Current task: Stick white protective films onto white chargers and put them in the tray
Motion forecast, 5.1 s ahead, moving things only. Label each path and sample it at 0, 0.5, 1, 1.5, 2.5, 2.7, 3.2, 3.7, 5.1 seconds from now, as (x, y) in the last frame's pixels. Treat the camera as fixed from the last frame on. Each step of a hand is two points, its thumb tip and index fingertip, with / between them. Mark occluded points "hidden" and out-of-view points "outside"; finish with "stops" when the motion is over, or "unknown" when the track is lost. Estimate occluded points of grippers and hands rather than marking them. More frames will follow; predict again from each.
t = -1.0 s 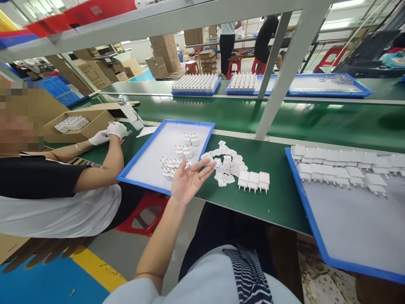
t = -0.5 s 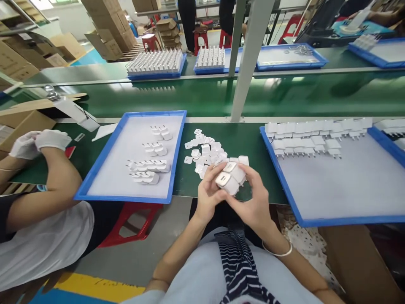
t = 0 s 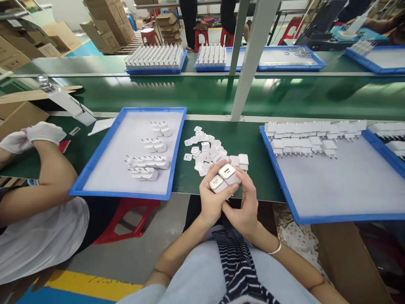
pair of white chargers: (223, 178) (227, 196) (228, 200) (224, 196) (232, 196) (233, 196) (236, 200) stops
white protective film: hidden (233, 176) (237, 176) (248, 180) (240, 190) (240, 190) (244, 195) stops
white protective film: hidden hidden hidden (232, 174) (238, 175) (238, 175) (241, 179) stops
left hand: (240, 185)/(227, 162) (235, 206)/(239, 183) (238, 210)/(240, 186) (236, 203)/(236, 181) (235, 199)/(243, 182) (234, 198)/(243, 182) (237, 202)/(247, 186) (238, 202)/(248, 186) (245, 206)/(251, 187)
right hand: (223, 194)/(238, 174) (233, 180)/(233, 175) (240, 176)/(236, 174) (248, 178)/(246, 177) (236, 189)/(242, 186) (236, 188)/(243, 187) (239, 194)/(255, 183) (239, 195)/(255, 182) (255, 189)/(251, 186)

